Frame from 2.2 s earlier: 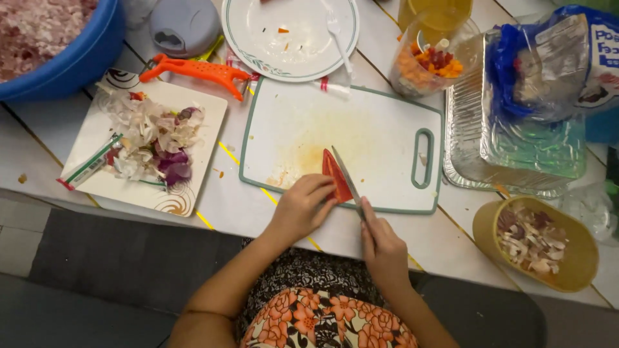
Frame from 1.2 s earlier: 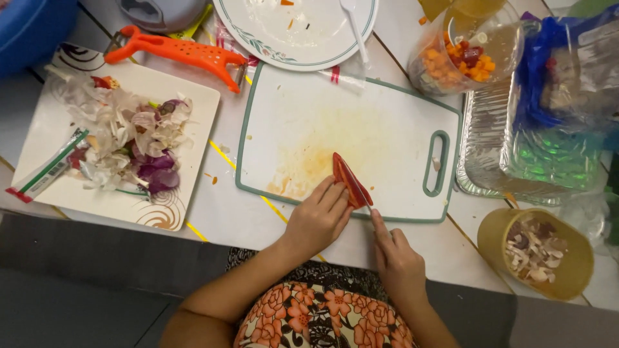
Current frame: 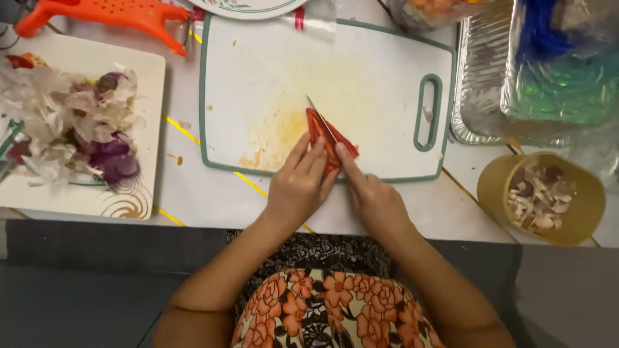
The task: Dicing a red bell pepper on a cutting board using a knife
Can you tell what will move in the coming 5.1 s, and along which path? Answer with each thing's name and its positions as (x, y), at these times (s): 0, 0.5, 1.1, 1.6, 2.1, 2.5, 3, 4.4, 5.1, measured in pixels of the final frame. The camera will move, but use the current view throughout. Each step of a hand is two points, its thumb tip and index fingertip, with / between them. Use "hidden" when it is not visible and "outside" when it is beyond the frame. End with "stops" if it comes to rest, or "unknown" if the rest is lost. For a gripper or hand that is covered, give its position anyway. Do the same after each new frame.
small kitchen knife with green handle: (338, 144) (352, 166) (354, 170) (341, 162) (347, 171) (342, 160) (350, 175) (338, 172) (321, 149)
red bell pepper piece: (329, 138) (330, 145) (319, 145) (318, 140) (313, 135) (321, 136) (323, 142) (320, 149) (321, 147)
left hand: (338, 167)/(326, 151) (339, 168)/(326, 153) (337, 169)/(325, 152) (336, 168)/(324, 152) (334, 163)/(323, 151) (334, 165)/(325, 151) (336, 165)/(325, 151) (333, 172)/(325, 160) (324, 168)/(324, 159)
right hand: (350, 183)/(336, 149) (365, 205)/(356, 166) (368, 204)/(361, 177) (357, 195)/(344, 166) (360, 208)/(349, 175) (355, 206)/(343, 169) (369, 218)/(354, 185) (356, 209)/(339, 181) (347, 188)/(321, 157)

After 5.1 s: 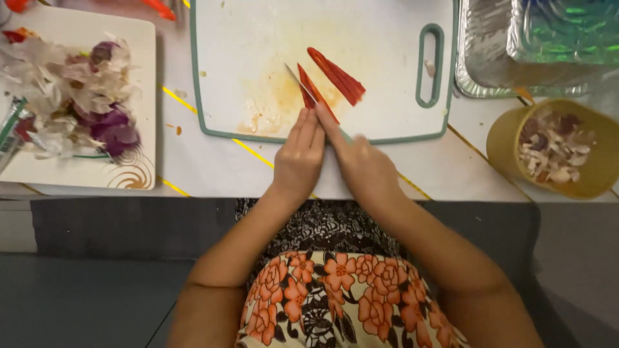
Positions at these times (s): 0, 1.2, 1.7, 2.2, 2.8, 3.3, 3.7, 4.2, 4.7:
small kitchen knife with green handle: (318, 104) (350, 121) (330, 132) (327, 132) (335, 138) (336, 140) (339, 143) (337, 136) (337, 136)
left hand: (323, 127)/(322, 118) (320, 124)/(314, 118) (277, 105)/(276, 88) (338, 42)/(352, 6) (329, 74)/(327, 72) (317, 127)/(316, 122) (313, 121)/(312, 125) stops
right hand: (348, 147)/(318, 111) (375, 162)/(354, 127) (351, 169)/(334, 139) (345, 166)/(330, 140) (349, 162)/(337, 126) (364, 183)/(340, 149) (367, 188)/(342, 152) (368, 182)/(340, 144) (365, 180)/(338, 142)

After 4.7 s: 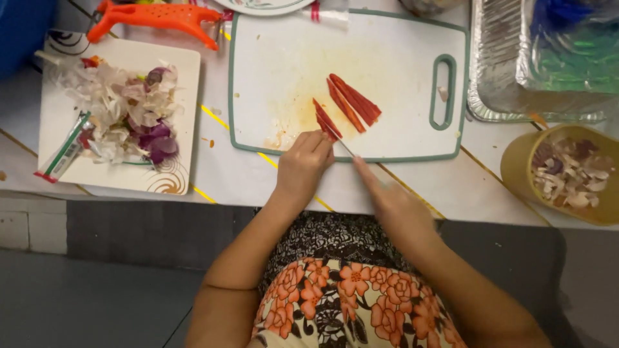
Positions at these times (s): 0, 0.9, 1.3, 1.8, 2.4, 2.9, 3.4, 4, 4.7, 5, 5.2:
small kitchen knife with green handle: (353, 156) (402, 137) (406, 130) (388, 137) (393, 144) (383, 148) (360, 141) (345, 136) (355, 148) (346, 150) (342, 145)
red bell pepper piece: (335, 116) (340, 117) (351, 117) (337, 125) (339, 121) (329, 125) (333, 124) (327, 121) (324, 115) (321, 110) (318, 106)
left hand: (329, 144)/(328, 146) (317, 143)/(332, 126) (337, 148)/(366, 98) (339, 142)/(333, 112) (338, 136)/(339, 128) (320, 151)/(321, 96) (331, 141)/(334, 96) (332, 138)/(329, 104) (325, 131)/(323, 110) (322, 126)/(320, 113) (321, 124)/(317, 113)
right hand: (378, 197)/(353, 162) (409, 175)/(411, 138) (411, 163)/(411, 127) (396, 171)/(392, 137) (399, 185)/(401, 150) (387, 188)/(389, 149) (364, 181)/(362, 142) (347, 178)/(346, 139) (366, 182)/(364, 148) (359, 187)/(350, 154) (357, 183)/(342, 151)

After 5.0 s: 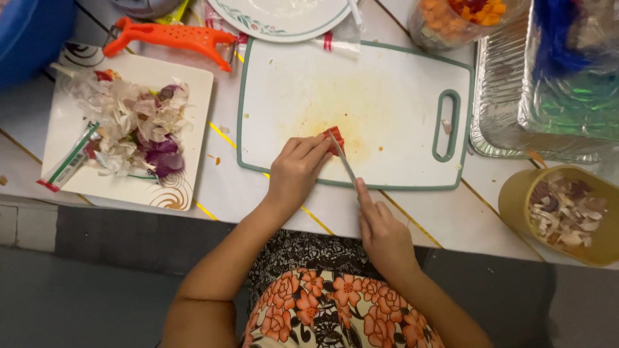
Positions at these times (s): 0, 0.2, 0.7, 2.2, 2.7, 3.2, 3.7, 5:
small kitchen knife with green handle: (353, 178) (349, 172) (353, 178) (359, 167) (362, 170) (363, 172) (355, 173) (347, 181)
left hand: (331, 152)/(330, 140) (330, 151)/(327, 141) (330, 148)/(327, 139) (322, 153)/(320, 145) (321, 149)/(317, 139) (323, 147)/(319, 135) (322, 149)/(320, 136) (320, 150)/(318, 142)
right hand: (364, 214)/(357, 182) (361, 210)/(349, 179) (369, 222)/(350, 188) (371, 205)/(359, 173) (373, 208)/(365, 174) (370, 209)/(366, 176) (364, 210)/(360, 176) (377, 225)/(349, 193)

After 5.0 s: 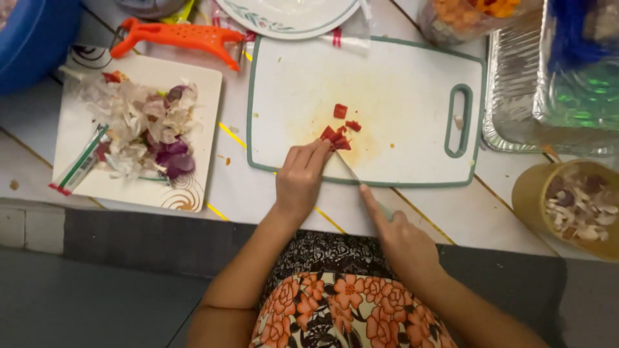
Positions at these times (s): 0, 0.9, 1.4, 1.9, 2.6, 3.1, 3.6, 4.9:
small kitchen knife with green handle: (358, 181) (366, 160) (350, 178) (339, 166) (342, 172) (354, 180) (360, 168) (338, 171)
left hand: (331, 150)/(329, 142) (338, 161)/(325, 137) (327, 163)/(326, 149) (322, 157)/(322, 154) (320, 160)/(321, 158) (322, 161)/(324, 161) (327, 161)/(327, 158) (316, 157)/(316, 154)
right hand: (390, 225)/(361, 192) (379, 201)/(367, 167) (367, 214)/(355, 184) (356, 201)/(341, 172) (368, 210)/(346, 181) (380, 218)/(361, 187) (376, 200)/(363, 169) (357, 210)/(340, 176)

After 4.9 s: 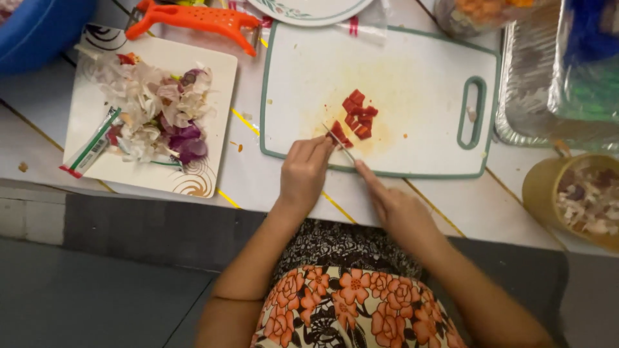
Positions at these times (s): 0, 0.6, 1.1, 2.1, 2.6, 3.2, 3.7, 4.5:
small kitchen knife with green handle: (354, 160) (344, 140) (369, 145) (364, 164) (360, 168) (433, 124) (421, 133) (433, 126)
red bell pepper piece: (354, 119) (360, 119) (357, 125) (356, 120) (356, 122) (364, 124) (360, 132) (363, 118)
left hand: (332, 146)/(332, 143) (337, 149)/(338, 144) (341, 160)/(337, 143) (332, 147)/(336, 146) (325, 140)/(326, 138) (347, 118)/(362, 107) (369, 123)/(367, 112) (369, 118)/(363, 119)
right hand: (372, 199)/(355, 166) (365, 177)/(345, 144) (387, 181)/(377, 149) (395, 202)/(369, 170) (393, 204)/(366, 174) (422, 162)/(423, 131) (424, 161)/(427, 126) (435, 156)/(440, 119)

